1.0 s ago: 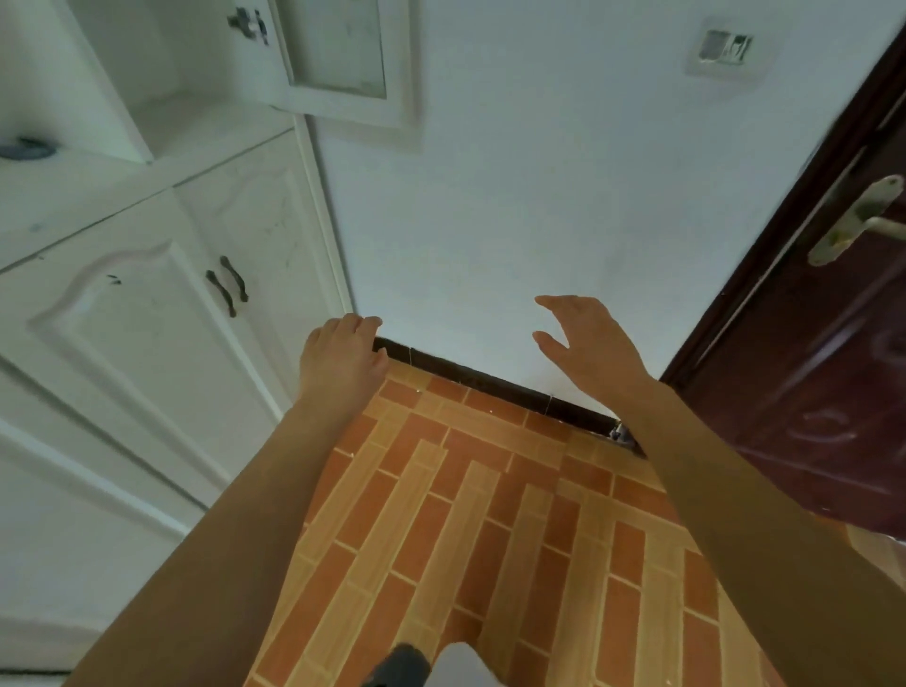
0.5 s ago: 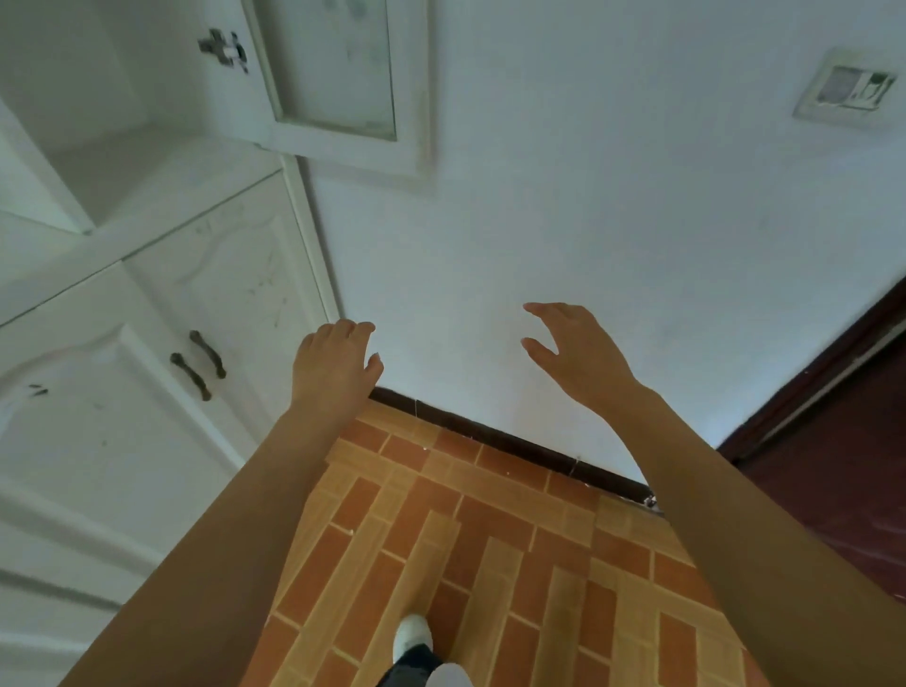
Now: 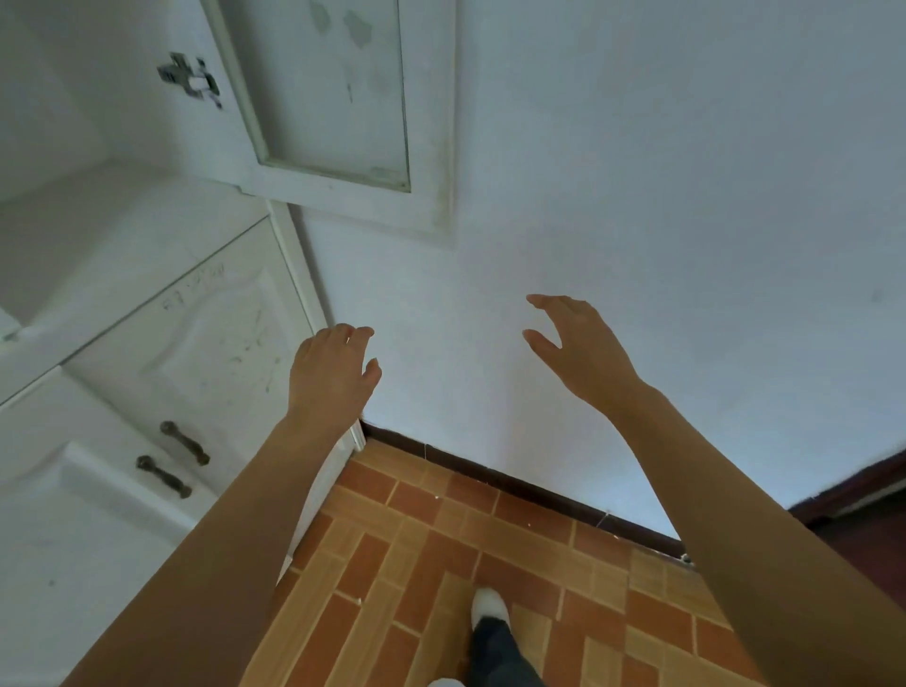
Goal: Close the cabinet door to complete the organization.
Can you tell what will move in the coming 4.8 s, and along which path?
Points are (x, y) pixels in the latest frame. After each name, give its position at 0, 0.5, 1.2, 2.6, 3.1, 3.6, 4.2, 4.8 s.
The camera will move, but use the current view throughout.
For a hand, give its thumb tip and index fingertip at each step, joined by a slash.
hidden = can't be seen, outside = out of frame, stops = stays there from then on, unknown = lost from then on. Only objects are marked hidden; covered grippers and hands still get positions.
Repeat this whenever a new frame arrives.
white cabinet door with glass panel: (337, 102) (337, 102) (328, 47) (301, 49) (272, 63) (162, 78) (107, 38) (73, 18)
left hand: (371, 355)/(365, 327) (373, 254)/(361, 231) (354, 241)/(332, 224) (342, 259)/(337, 244) (297, 291)/(290, 267) (206, 340)/(199, 288) (114, 348)/(106, 305) outside
right hand: (529, 327)/(532, 292) (502, 206)/(502, 179) (462, 63)/(440, 29) (410, 87)/(374, 42) (330, 110)/(294, 55) (152, 152)/(71, 65) (26, 157)/outside outside

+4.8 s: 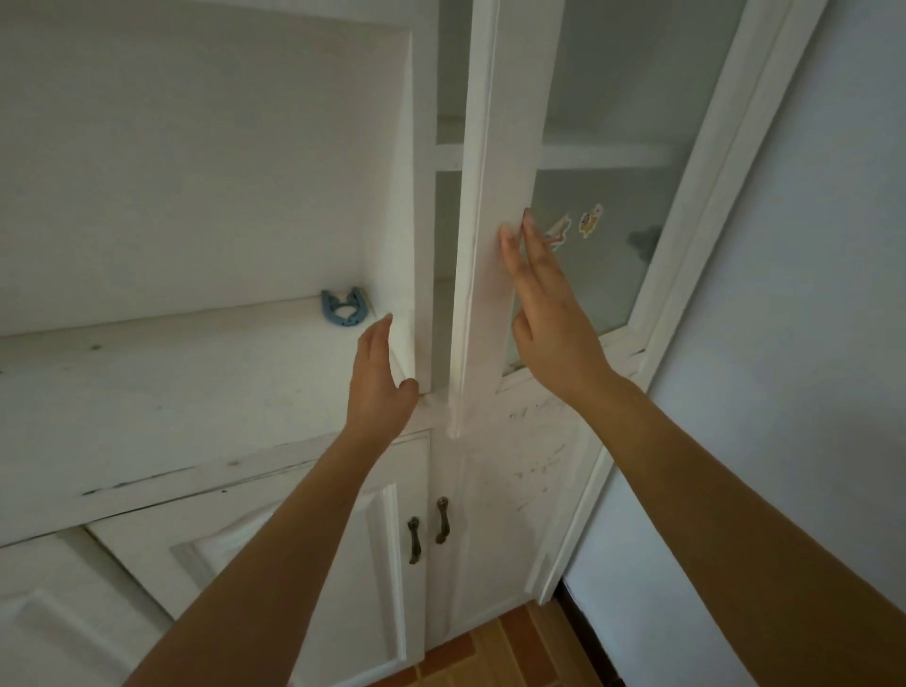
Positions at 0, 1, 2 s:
white cabinet door with glass panel: (602, 191) (588, 171) (591, 155)
left hand: (408, 380)/(390, 318) (437, 389)/(406, 309) (418, 383)/(405, 315)
right hand: (512, 295)/(510, 219) (492, 294)/(482, 210) (483, 282)/(475, 202)

